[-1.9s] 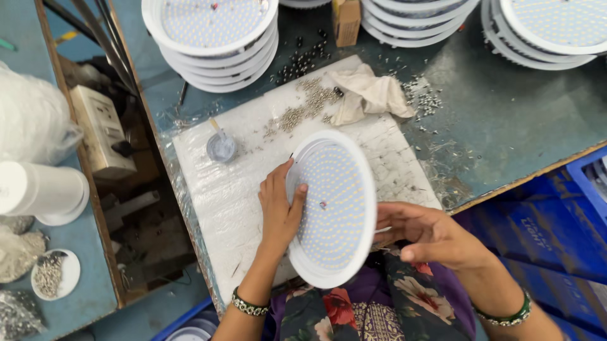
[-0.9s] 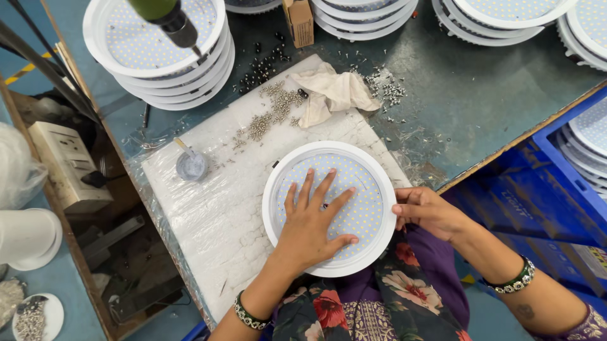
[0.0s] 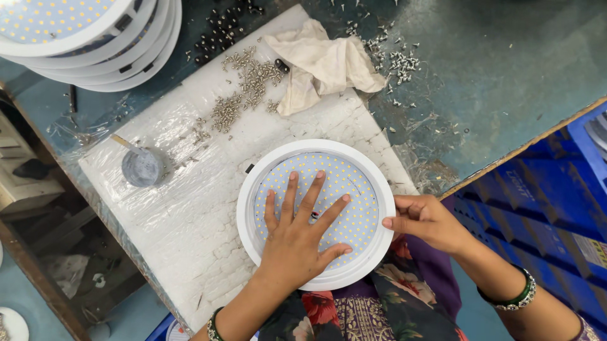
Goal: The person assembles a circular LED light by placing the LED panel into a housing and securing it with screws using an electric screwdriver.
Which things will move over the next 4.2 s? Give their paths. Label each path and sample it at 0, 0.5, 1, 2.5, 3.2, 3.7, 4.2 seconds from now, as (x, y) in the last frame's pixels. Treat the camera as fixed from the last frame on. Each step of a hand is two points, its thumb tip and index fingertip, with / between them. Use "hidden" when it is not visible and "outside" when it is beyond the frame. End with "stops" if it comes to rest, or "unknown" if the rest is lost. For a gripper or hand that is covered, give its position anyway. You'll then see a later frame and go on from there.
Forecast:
round white LED light housing with panel: (316, 214) (317, 216) (318, 219) (315, 220) (327, 229) (327, 248) (327, 248)
left hand: (352, 250)/(347, 199) (340, 255)/(326, 198) (271, 211)/(241, 178) (270, 216)/(246, 186) (236, 192)/(216, 166) (237, 179)/(243, 162) (223, 205)/(221, 198)
right hand: (386, 224)/(372, 211) (388, 215)/(378, 205) (349, 301)/(347, 214) (368, 312)/(355, 223) (399, 228)/(400, 199) (403, 225)/(411, 189) unknown

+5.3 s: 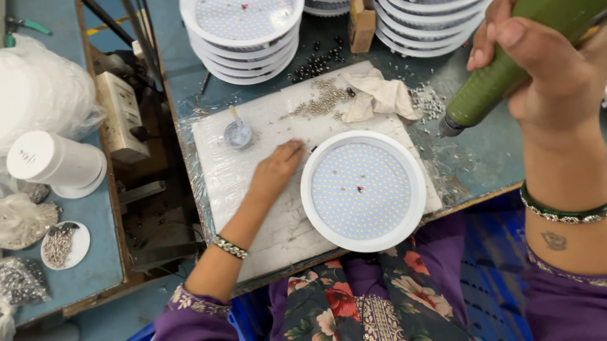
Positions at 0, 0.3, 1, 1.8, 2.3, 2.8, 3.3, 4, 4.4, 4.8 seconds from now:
green electric screwdriver: (517, 55) (517, 65) (489, 67) (483, 93) (497, 101) (536, 120) (531, 116) (516, 136) (486, 146) (492, 145)
pinch of small silver screws: hidden (291, 134) (345, 159) stops
left hand: (293, 160)/(302, 148) (292, 139)/(293, 135) (341, 156)/(346, 150) (378, 182)/(371, 156) (384, 181)/(378, 154) (396, 176)/(391, 152) (392, 176)/(388, 153) (402, 179)/(406, 147) (402, 178)/(414, 150) (401, 177)/(414, 151)
right hand: (504, 42)/(506, 42) (496, 56)/(508, 40) (438, 89)/(454, 48) (417, 130)/(433, 87) (430, 135)/(448, 95) (464, 142)/(493, 104) (461, 140)/(486, 96) (453, 148)/(482, 118) (437, 152)/(462, 128) (438, 152)/(464, 126)

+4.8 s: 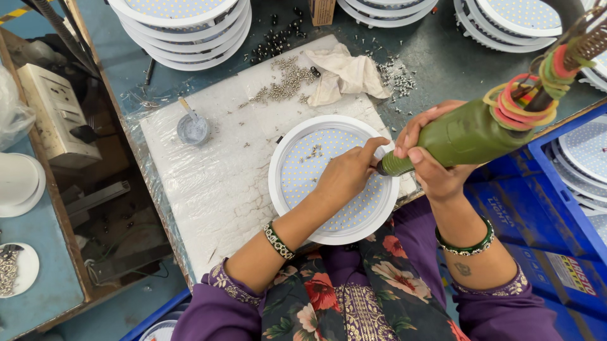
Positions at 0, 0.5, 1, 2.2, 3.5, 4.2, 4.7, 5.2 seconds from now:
green electric screwdriver: (465, 134) (457, 126) (458, 123) (445, 107) (440, 118) (415, 135) (417, 133) (409, 129)
left hand: (374, 170)/(385, 141) (373, 167)/(382, 138) (369, 165)/(381, 137) (331, 161)/(330, 156) (347, 182)/(338, 160) (339, 176)/(342, 152) stops
right hand: (408, 149)/(434, 119) (404, 142)/(426, 114) (404, 140)/(424, 111) (384, 142)/(404, 102) (375, 150)/(394, 110) (363, 156)/(382, 125) (364, 155)/(382, 123) (359, 149)/(376, 118)

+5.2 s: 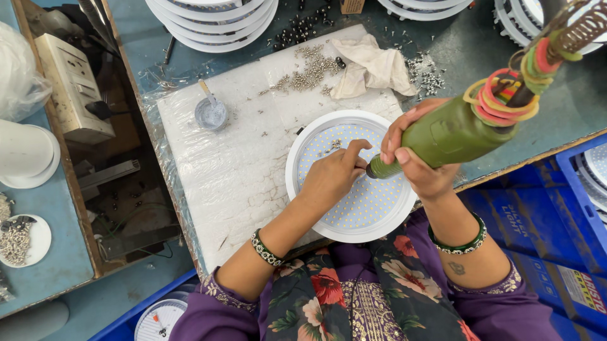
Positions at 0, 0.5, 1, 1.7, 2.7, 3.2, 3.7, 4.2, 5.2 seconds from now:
green electric screwdriver: (451, 133) (454, 130) (484, 127) (487, 121) (448, 113) (438, 112) (431, 105) (448, 98) (480, 96)
left hand: (364, 171)/(367, 147) (365, 168)/(365, 147) (354, 164)/(351, 154) (365, 172)/(368, 149) (349, 159)/(350, 134) (348, 158)/(350, 134) (348, 157)/(348, 134) (331, 154)/(330, 138) (352, 160)/(353, 155)
right hand: (394, 148)/(416, 117) (395, 148)/(418, 118) (408, 151)/(436, 115) (413, 144)/(443, 104) (384, 132)/(412, 98) (378, 131)/(402, 97) (371, 127)/(391, 94) (392, 119)/(417, 83) (412, 124)/(440, 81)

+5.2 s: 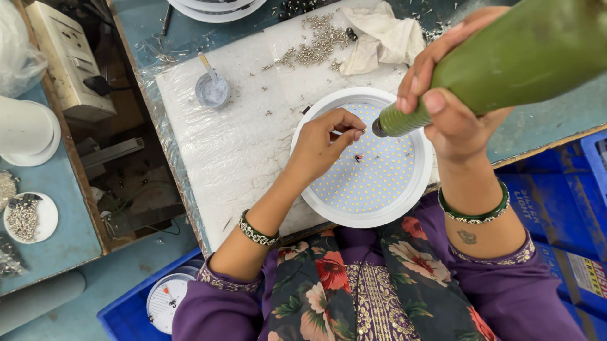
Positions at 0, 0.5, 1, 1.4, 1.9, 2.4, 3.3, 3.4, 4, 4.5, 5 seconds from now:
green electric screwdriver: (507, 62) (504, 65) (484, 52) (447, 32) (438, 23) (437, 27) (489, 72) (493, 71) (469, 77) (452, 84) (418, 94)
left hand: (357, 133)/(358, 127) (359, 134)/(362, 128) (358, 116)/(359, 88) (349, 105)/(355, 73) (349, 98)/(354, 67) (352, 100)/(355, 70) (328, 127)/(328, 126) (332, 131)/(332, 130) (339, 156)/(337, 136) (332, 157)/(326, 133) (316, 154)/(309, 132)
right hand: (425, 93)/(461, 43) (435, 90)/(468, 41) (410, 80)/(448, 33) (386, 59)/(415, 13) (380, 50)/(403, 5) (378, 53)/(398, 12) (408, 119)/(430, 66) (411, 118)/(433, 61) (398, 122)/(418, 65) (389, 123)/(408, 65) (346, 121)/(376, 73)

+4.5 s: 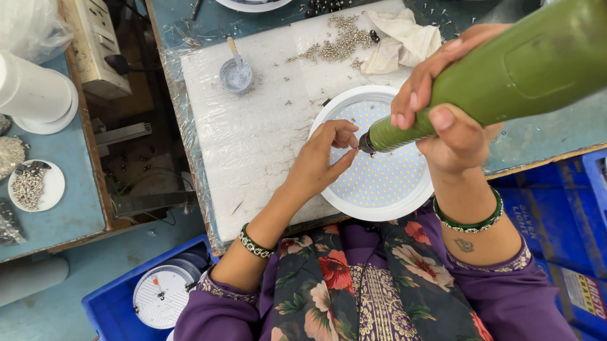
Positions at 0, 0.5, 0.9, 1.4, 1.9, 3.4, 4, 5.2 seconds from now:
green electric screwdriver: (503, 76) (470, 83) (459, 85) (388, 104) (366, 109) (496, 100) (457, 111) (423, 117)
left hand: (355, 152)/(352, 128) (339, 149)/(336, 125) (336, 148)/(331, 120) (317, 152)/(321, 127) (313, 143)/(303, 124) (360, 155)/(357, 152) (355, 155)/(354, 151) (352, 161)/(353, 149)
right hand: (437, 109)/(458, 59) (395, 105)/(426, 63) (383, 116)/(411, 72) (333, 125)/(354, 97) (316, 135)/(331, 103) (417, 131)/(445, 89) (398, 131)/(422, 94) (370, 139)/(390, 100)

